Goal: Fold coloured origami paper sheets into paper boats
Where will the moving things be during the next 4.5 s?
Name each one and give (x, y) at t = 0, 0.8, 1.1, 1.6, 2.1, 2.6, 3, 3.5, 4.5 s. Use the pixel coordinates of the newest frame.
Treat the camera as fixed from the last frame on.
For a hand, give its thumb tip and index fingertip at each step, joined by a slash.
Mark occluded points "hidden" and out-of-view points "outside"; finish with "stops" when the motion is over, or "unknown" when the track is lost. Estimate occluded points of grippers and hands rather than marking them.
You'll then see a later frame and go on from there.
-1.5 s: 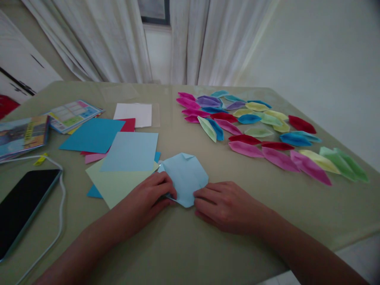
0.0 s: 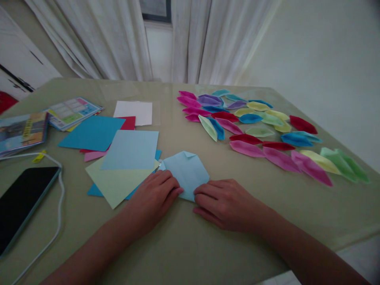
light blue origami paper: (185, 176) (185, 174) (185, 176) (185, 177) (186, 186) (194, 211) (192, 195) (192, 196) (203, 233)
left hand: (181, 188)/(177, 194) (182, 185)/(177, 188) (174, 194)/(177, 196) (174, 187)/(174, 190) (172, 185)/(171, 186) (175, 183)/(176, 181) (175, 177)/(174, 174) (174, 175)/(173, 177) (192, 192)/(190, 195)
right hand: (195, 210)/(199, 204) (195, 209)/(193, 201) (197, 206)/(196, 197) (207, 186)/(203, 184) (218, 185)/(217, 171) (208, 173)/(205, 162) (206, 167)/(206, 160) (207, 167)/(207, 160) (199, 188)/(197, 177)

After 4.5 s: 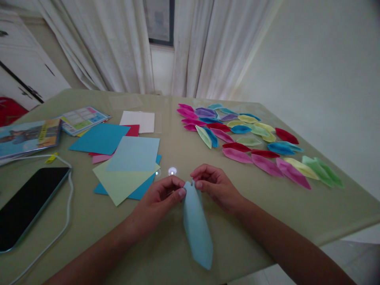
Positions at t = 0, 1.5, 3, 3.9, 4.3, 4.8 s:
light blue origami paper: (197, 223) (192, 208) (186, 215) (190, 218) (182, 224) (182, 227)
left hand: (188, 189)/(187, 193) (183, 184)/(184, 186) (183, 182)/(184, 185) (188, 191)/(186, 196) (183, 185)/(183, 194) (184, 185)/(182, 189)
right hand: (194, 186)/(193, 177) (190, 184)/(193, 185) (192, 198)/(181, 192) (188, 194)/(193, 197) (188, 195)/(193, 202) (188, 196)/(195, 204)

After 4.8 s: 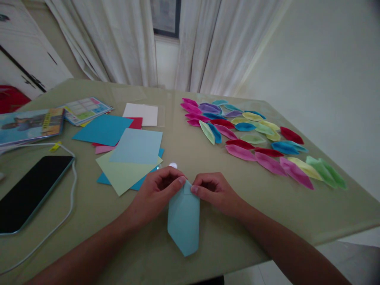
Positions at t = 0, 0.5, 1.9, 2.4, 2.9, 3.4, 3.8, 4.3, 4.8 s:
light blue origami paper: (184, 219) (185, 222) (188, 220) (183, 212) (179, 200) (173, 154) (169, 149) (167, 150) (171, 156)
left hand: (186, 178)/(185, 182) (186, 177)/(185, 183) (188, 181)/(186, 190) (190, 183)/(185, 190) (184, 177)/(182, 178) (175, 166)/(170, 164) (176, 167)/(173, 166) (173, 165)/(170, 167) (174, 171)/(170, 166)
right hand: (190, 189)/(197, 197) (191, 191)/(198, 200) (191, 192)/(203, 203) (193, 185)/(202, 200) (188, 176)/(194, 187) (176, 164)/(186, 174) (175, 166)/(186, 176) (185, 162)/(185, 159) (180, 177)/(174, 174)

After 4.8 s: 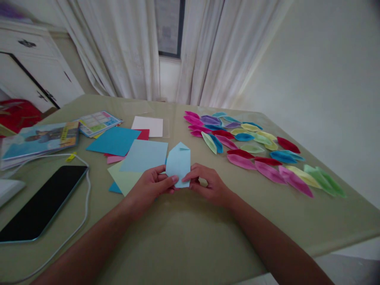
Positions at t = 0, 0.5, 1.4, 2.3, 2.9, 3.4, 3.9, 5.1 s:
light blue origami paper: (179, 165) (178, 163) (182, 168) (181, 162) (182, 162) (181, 162) (183, 159) (179, 162)
left hand: (182, 179)/(178, 175) (184, 179)/(180, 179) (184, 179)/(183, 182) (186, 186)/(184, 173) (187, 189)/(185, 175) (187, 186)/(183, 175) (184, 177)/(186, 172) (186, 178)/(183, 182)
right hand: (187, 185)/(183, 182) (187, 184)/(185, 185) (186, 188)/(182, 189) (185, 176)/(188, 179) (187, 175)/(190, 177) (187, 176)/(195, 172) (188, 172)/(196, 171) (186, 176)/(192, 184)

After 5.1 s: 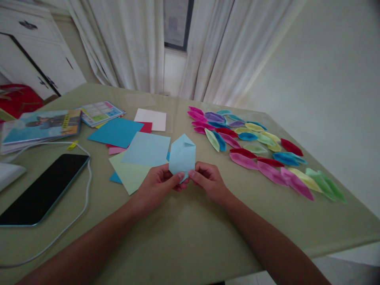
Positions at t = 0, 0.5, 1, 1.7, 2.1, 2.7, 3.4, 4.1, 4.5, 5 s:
light blue origami paper: (182, 158) (184, 159) (186, 160) (185, 160) (185, 160) (187, 161) (187, 162) (192, 173) (197, 167) (194, 166)
left hand: (189, 174)/(185, 177) (187, 170)/(184, 179) (189, 172)/(186, 180) (190, 180)/(188, 179) (191, 182)/(190, 178) (187, 171)/(188, 174) (190, 179)/(188, 176) (190, 176)/(188, 185) (189, 181)/(186, 169) (184, 173)/(184, 159)
right hand: (189, 172)/(194, 181) (188, 174)/(185, 185) (186, 175)/(183, 184) (188, 173)/(186, 184) (187, 173)/(188, 185) (190, 170)/(199, 187) (187, 173)/(197, 191) (206, 158)/(201, 165) (197, 163)/(208, 143) (202, 154)/(204, 149)

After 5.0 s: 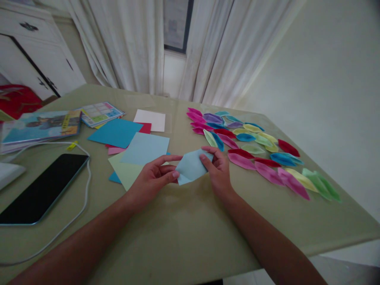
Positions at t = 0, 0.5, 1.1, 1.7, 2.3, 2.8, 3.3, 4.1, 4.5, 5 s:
light blue origami paper: (192, 165) (189, 163) (189, 167) (190, 169) (189, 171) (190, 172) (187, 174) (185, 177) stops
left hand: (182, 172)/(183, 158) (177, 165)/(178, 156) (172, 167)/(181, 158) (172, 171)/(181, 161) (174, 171)/(182, 162) (183, 184)/(186, 169) (182, 184)/(184, 166) (181, 181)/(183, 168) (182, 175)/(180, 165) (179, 172)/(179, 165)
right hand: (200, 154)/(202, 149) (197, 156)/(199, 149) (197, 157)/(198, 152) (197, 157)/(197, 155) (198, 156)/(197, 154) (198, 156)/(197, 154) (196, 156)/(193, 156) (192, 173)/(192, 174) (197, 173)/(196, 175) (193, 179)/(193, 179)

